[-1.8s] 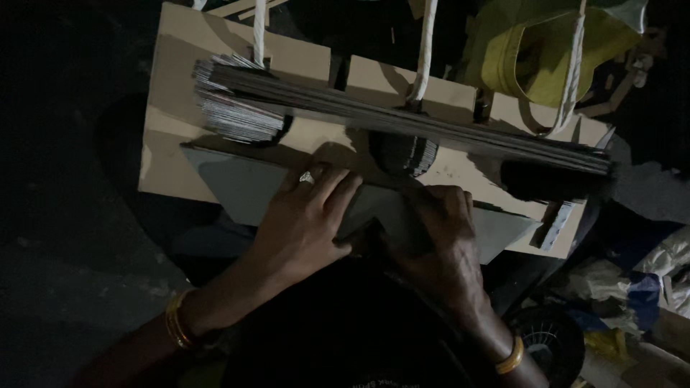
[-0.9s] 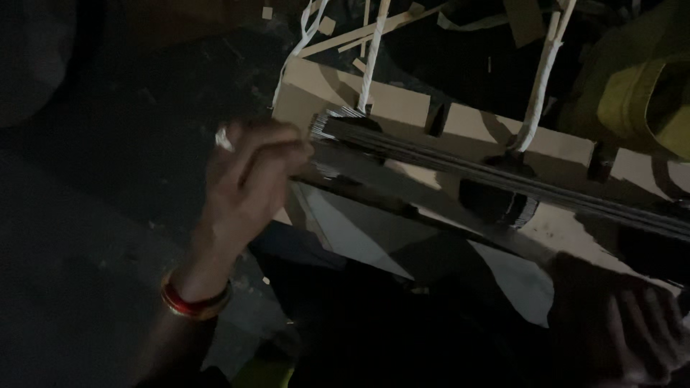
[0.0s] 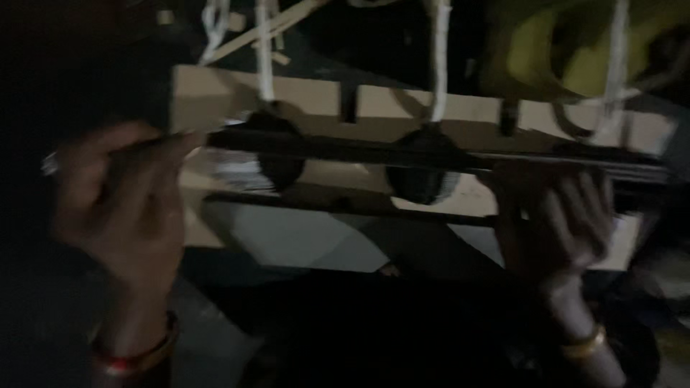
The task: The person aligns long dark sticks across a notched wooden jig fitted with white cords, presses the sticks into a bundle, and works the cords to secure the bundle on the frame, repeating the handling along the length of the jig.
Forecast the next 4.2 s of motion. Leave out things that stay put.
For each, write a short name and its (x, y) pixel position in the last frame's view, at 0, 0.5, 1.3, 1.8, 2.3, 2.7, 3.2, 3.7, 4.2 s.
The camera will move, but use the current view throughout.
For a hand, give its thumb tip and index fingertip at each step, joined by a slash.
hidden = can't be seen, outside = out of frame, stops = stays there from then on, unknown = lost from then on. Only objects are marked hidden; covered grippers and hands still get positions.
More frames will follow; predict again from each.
notched grey metal sheet: (394, 160) (401, 158) (414, 142) (419, 144) (415, 148) hidden hidden hidden hidden
notched grey metal sheet: (408, 239) (408, 239) (408, 239) (408, 239) (408, 239) (408, 239) (404, 219) (409, 231) (377, 226)
left hand: (180, 148)/(183, 137) (192, 155)/(185, 158) (225, 126)/(219, 133) (240, 131)/(243, 132) (256, 137)/(255, 140) (367, 232)/(360, 179) (368, 248)/(373, 194) (366, 267)/(375, 221) (381, 237)/(395, 216)
right hand: (494, 179)/(509, 171) (496, 169)/(511, 171) (515, 153)/(525, 156) (525, 159)/(523, 157) (536, 170)/(532, 177) (476, 211)/(489, 185) (421, 247)/(445, 205) (434, 255)/(451, 232) (631, 248)/(618, 244)

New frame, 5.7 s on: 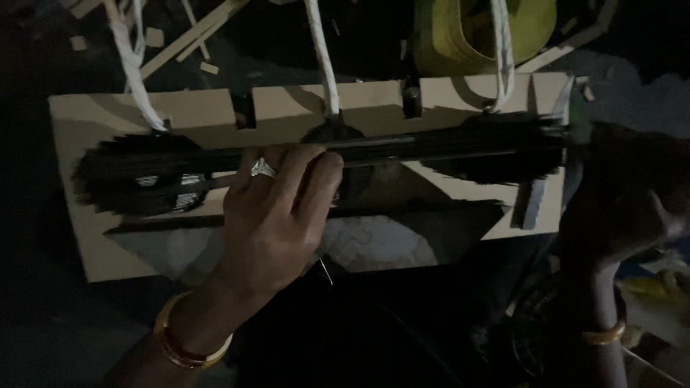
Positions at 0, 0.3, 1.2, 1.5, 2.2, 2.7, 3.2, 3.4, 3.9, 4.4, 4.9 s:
notched grey metal sheet: (350, 169) (340, 157) (318, 149) (321, 148) hidden hidden hidden hidden hidden hidden hidden
notched grey metal sheet: (326, 235) (326, 235) (326, 235) (326, 235) (326, 235) (320, 230) (346, 227) (324, 230) (276, 172) (269, 163) (307, 158)
left hand: (331, 169)/(326, 157) (318, 169)/(310, 161) (226, 158)/(227, 160) (230, 161)/(229, 165) (323, 244)/(300, 183) (328, 259)/(312, 195) (318, 244)/(326, 228) (219, 241)/(223, 215) (72, 172)/(83, 169) (79, 185)/(72, 176) (103, 200)/(103, 196)
right hand: (628, 160)/(627, 141) (609, 177)/(601, 152) (533, 137)/(535, 142) (533, 135)/(535, 145) (407, 226)/(415, 185) (355, 249)/(364, 195) (450, 226)/(448, 207) (452, 220)/(451, 202) (419, 178)/(421, 163) (411, 163)/(418, 146) (405, 154)/(418, 153)

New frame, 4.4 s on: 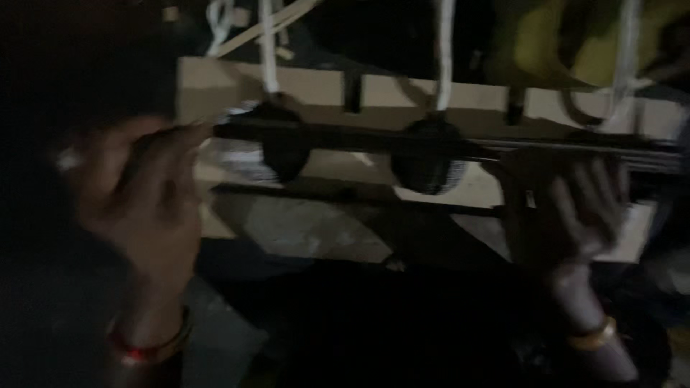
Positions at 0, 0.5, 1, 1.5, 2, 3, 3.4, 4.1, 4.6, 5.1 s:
notched grey metal sheet: (394, 148) (416, 150) (427, 144) (428, 144) (430, 144) hidden hidden hidden hidden hidden
notched grey metal sheet: (408, 227) (408, 227) (408, 227) (408, 227) (408, 227) (410, 219) (407, 227) (419, 163) (416, 159) (428, 164)
left hand: (197, 141)/(196, 131) (202, 159)/(203, 156) (244, 146)/(240, 139) (275, 131)/(283, 131) (293, 144)/(295, 141) (376, 247)/(379, 192) (370, 262)/(378, 228) (432, 190)/(458, 172) (445, 179)/(488, 153) (435, 161)/(429, 156)
right hand: (504, 171)/(518, 155) (500, 162)/(518, 163) (519, 151)/(520, 153) (529, 150)/(535, 160) (538, 161)/(535, 166) (429, 227)/(456, 193) (445, 259)/(457, 234) outside outside (685, 217)/(685, 188)

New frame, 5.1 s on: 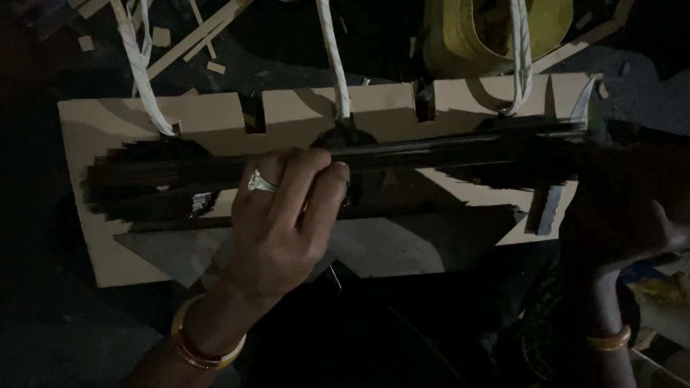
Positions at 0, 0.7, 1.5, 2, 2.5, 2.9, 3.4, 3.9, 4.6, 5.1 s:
notched grey metal sheet: (351, 169) (354, 171) (338, 155) (337, 150) (336, 145) hidden hidden hidden hidden hidden
left hand: (344, 170)/(335, 166) (341, 181)/(330, 177) (239, 158)/(247, 160) (238, 160)/(250, 160) (250, 177)/(257, 162) (332, 271)/(314, 200) (332, 266)/(316, 200) (327, 270)/(313, 201) (316, 228)/(310, 213) (324, 239)/(319, 190)
right hand: (615, 182)/(612, 152) (612, 187)/(604, 157) (610, 161)/(608, 148) (551, 144)/(550, 156) (527, 159)/(529, 152) (371, 258)/(380, 202) (368, 253)/(378, 202) (370, 255)/(378, 204) (375, 258)/(398, 200) (366, 256)/(390, 203)

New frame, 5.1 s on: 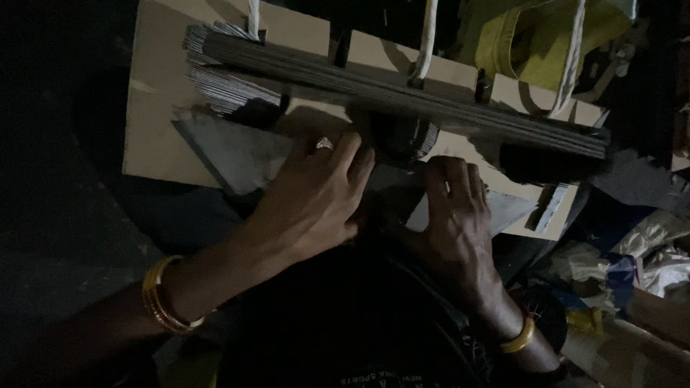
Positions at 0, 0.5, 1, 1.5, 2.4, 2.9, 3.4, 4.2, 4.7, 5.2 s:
notched grey metal sheet: (377, 184) (378, 192) (369, 190) (360, 114) (364, 112) (399, 99) (400, 102) (410, 105) (410, 105) hidden
left hand: (348, 195)/(361, 146) (364, 203)/(379, 160) (314, 191)/(327, 162) (169, 39)/(182, 30) (158, 33)/(169, 29) (177, 77)/(172, 58) (178, 74)/(178, 68) (242, 82)/(247, 84) (258, 81)/(259, 72) (343, 223)/(344, 160)
right hand: (385, 218)/(420, 175) (404, 225)/(430, 189) (450, 217)/(453, 205) (442, 174)/(443, 161) (441, 150)/(445, 132) (467, 130)/(483, 127) (461, 130)/(474, 135) (481, 138)/(473, 141) (474, 136)/(470, 134) (389, 221)/(420, 178)

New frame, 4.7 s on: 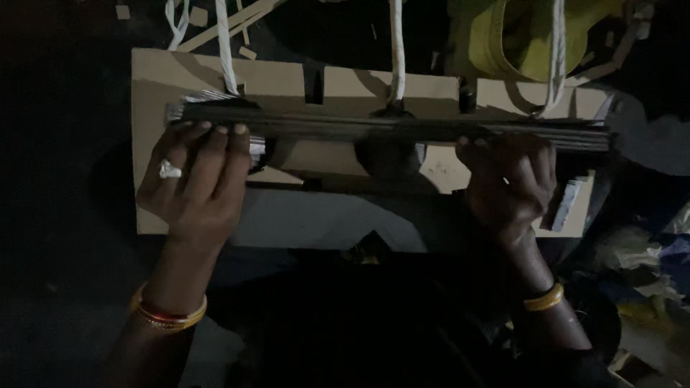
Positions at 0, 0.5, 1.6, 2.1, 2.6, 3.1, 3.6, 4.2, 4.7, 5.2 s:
notched grey metal sheet: (375, 212) (376, 209) (368, 192) (379, 157) (375, 159) (387, 159) (385, 157) (387, 160) (389, 149) (387, 138)
left hand: (245, 130)/(244, 122) (351, 245)/(343, 184) (367, 202)/(400, 187) (406, 159)/(438, 135) (402, 152)/(447, 129) (400, 156)/(438, 133) (422, 158)/(450, 132) (426, 158)/(444, 135) (386, 147)/(386, 140) (332, 135)/(338, 124)
right hand: (466, 144)/(461, 144) (396, 239)/(420, 192) (634, 197)/(616, 194) (656, 161)/(644, 156) (664, 145)/(648, 157) (661, 162)/(648, 159) (663, 160)/(646, 164) (671, 161)/(658, 161) (645, 182)/(636, 162) (584, 157)/(591, 163)

